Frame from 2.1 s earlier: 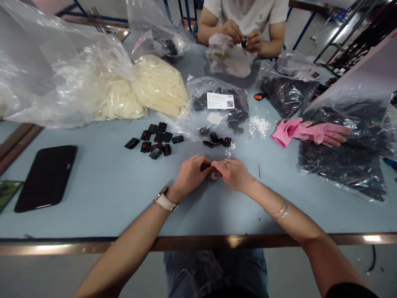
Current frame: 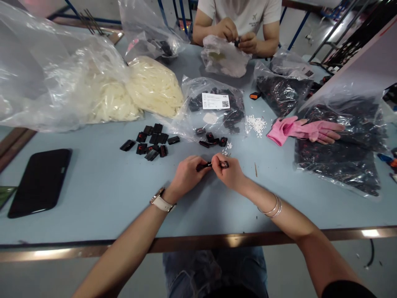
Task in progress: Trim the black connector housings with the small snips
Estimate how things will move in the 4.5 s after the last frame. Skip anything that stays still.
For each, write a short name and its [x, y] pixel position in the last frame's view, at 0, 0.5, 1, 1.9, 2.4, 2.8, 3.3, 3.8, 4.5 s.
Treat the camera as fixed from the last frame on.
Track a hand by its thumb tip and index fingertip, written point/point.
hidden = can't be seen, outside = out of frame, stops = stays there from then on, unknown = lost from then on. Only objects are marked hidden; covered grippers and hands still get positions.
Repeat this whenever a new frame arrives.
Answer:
small metal snips: [220, 165] [226, 162] [227, 164] [219, 167] [226, 164] [221, 164] [238, 146] [234, 142] [233, 145]
black connector housing: [204, 166] [205, 165] [205, 166] [202, 166] [205, 165] [203, 166] [192, 160] [171, 146] [171, 146]
black connector housing: [223, 142] [223, 142] [223, 142] [223, 142] [223, 142] [223, 142] [223, 142] [223, 143] [208, 163]
left hand: [208, 167]/[205, 168] [209, 166]/[205, 168] [209, 166]/[205, 168] [207, 167]/[204, 170] [209, 166]/[205, 167] [208, 167]/[204, 169] [195, 161]/[197, 155] [194, 155]/[196, 150] [207, 165]/[209, 162]
right hand: [213, 159]/[215, 167] [220, 155]/[218, 163] [220, 156]/[217, 164] [211, 162]/[211, 168] [220, 156]/[218, 163] [213, 159]/[214, 166] [233, 140]/[227, 145] [222, 149]/[223, 140] [223, 145]/[222, 148]

